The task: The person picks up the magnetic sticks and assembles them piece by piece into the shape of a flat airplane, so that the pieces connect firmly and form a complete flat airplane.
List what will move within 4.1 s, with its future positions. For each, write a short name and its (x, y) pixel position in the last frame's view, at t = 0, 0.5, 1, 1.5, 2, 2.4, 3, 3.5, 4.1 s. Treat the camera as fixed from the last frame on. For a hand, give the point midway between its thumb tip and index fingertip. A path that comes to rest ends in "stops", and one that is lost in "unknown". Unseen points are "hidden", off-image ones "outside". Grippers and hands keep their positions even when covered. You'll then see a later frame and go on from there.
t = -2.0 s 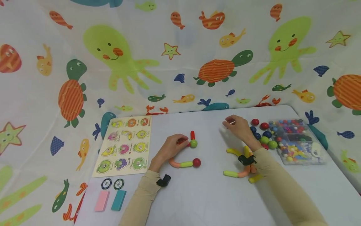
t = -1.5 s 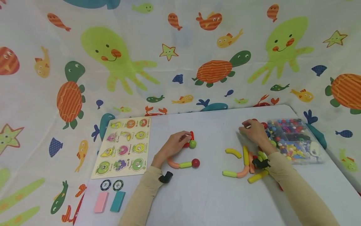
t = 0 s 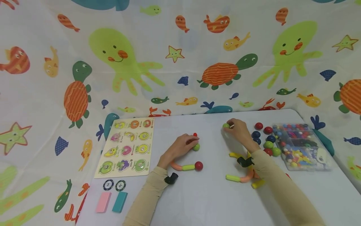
green magnetic ball: (226, 127) (204, 126) (195, 129) stops
right hand: (223, 126) (201, 126) (192, 128) (191, 129) (207, 126) (232, 128) (253, 146) (257, 160) (244, 155)

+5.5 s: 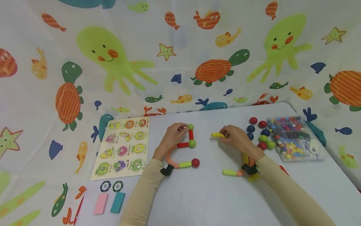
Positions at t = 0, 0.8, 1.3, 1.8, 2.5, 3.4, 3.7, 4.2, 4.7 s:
curved yellow magnetic stick: (218, 135) (202, 124) stops
dark blue magnetic ball: (250, 136) (250, 136) (250, 136) (250, 136) hidden (249, 136) (246, 135) (236, 132) (217, 131)
left hand: (184, 128) (186, 126) (187, 127) (187, 126) (189, 125) (194, 126) stops
right hand: (218, 137) (201, 126) (199, 125) (198, 125) (227, 124) (247, 136) (244, 136) (233, 133) (214, 132)

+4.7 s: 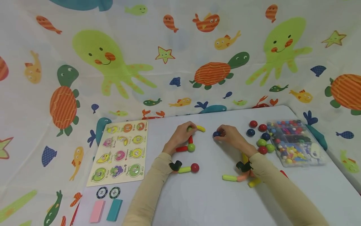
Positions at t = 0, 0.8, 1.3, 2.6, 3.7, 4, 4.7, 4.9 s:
dark blue magnetic ball: (217, 134) (211, 133) (208, 133) stops
long straight yellow magnetic stick: (245, 159) (245, 159) (245, 159) (245, 159) (245, 157) (244, 156) (244, 150) (243, 150)
left hand: (193, 129) (194, 127) (194, 127) (186, 136) (189, 138) stops
right hand: (213, 136) (208, 135) (205, 134) (227, 136) (242, 152) (239, 153) (241, 150) (240, 148)

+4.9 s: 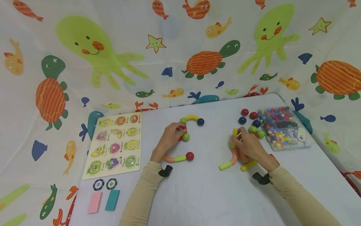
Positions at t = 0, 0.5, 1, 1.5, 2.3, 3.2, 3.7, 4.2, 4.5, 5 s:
long straight yellow magnetic stick: (235, 138) (232, 133) (219, 129) (208, 132) (203, 131) stops
left hand: (182, 129) (182, 129) (182, 130) (183, 132) (185, 136) (186, 136) (184, 133) (188, 128) (196, 128) (204, 132)
right hand: (232, 136) (230, 131) (217, 130) (205, 132) (201, 130) (208, 125) (237, 115) (243, 118) (240, 120) (240, 120)

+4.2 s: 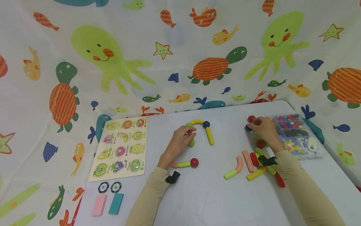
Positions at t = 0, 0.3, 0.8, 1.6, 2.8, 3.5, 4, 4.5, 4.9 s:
dark blue magnetic ball: (248, 127) (248, 128) (249, 125) (226, 139) (213, 147) stops
short light green magnetic stick: (231, 175) (231, 175) (231, 175) (231, 175) (231, 175) (231, 175) (231, 173) (230, 171) (229, 165)
left hand: (193, 133) (202, 133) (209, 137) (211, 139) (209, 137) (190, 134) (188, 136) (187, 137) (188, 139)
right hand: (249, 124) (247, 126) (246, 126) (223, 140) (211, 147) (231, 147) (230, 171) (228, 175) (228, 169)

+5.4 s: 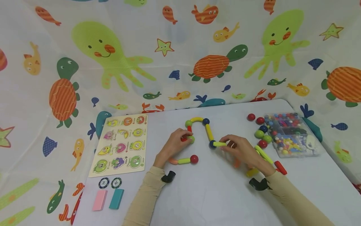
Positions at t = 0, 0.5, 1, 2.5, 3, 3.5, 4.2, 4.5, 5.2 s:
partly built magnetic stick airplane: (191, 139) (191, 139) (190, 139) (191, 139) (191, 140) (189, 139) (181, 129) stops
green magnetic ball: (188, 124) (188, 124) (188, 124) (188, 123) (188, 123) (187, 123) (179, 115) stops
curved yellow magnetic stick: (197, 119) (197, 119) (197, 119) (195, 118) (195, 118) (194, 118) (186, 110) stops
dark blue magnetic ball: (206, 122) (206, 122) (206, 122) (204, 118) (204, 119) (203, 119) (194, 110) stops
long straight yellow magnetic stick: (209, 132) (209, 132) (209, 132) (207, 129) (207, 129) (205, 129) (196, 119) stops
dark blue magnetic ball: (213, 144) (213, 144) (213, 144) (210, 140) (210, 140) (208, 140) (199, 129) stops
short light green magnetic stick: (219, 144) (207, 138) (202, 138) (201, 140) (200, 140) (198, 140) (190, 130) stops
left hand: (189, 138) (189, 139) (189, 139) (194, 140) (191, 142) (184, 162) (174, 150) (175, 149) (179, 148)
right hand: (218, 147) (205, 139) (199, 140) (205, 140) (205, 141) (203, 141) (194, 130) (194, 129) (232, 126)

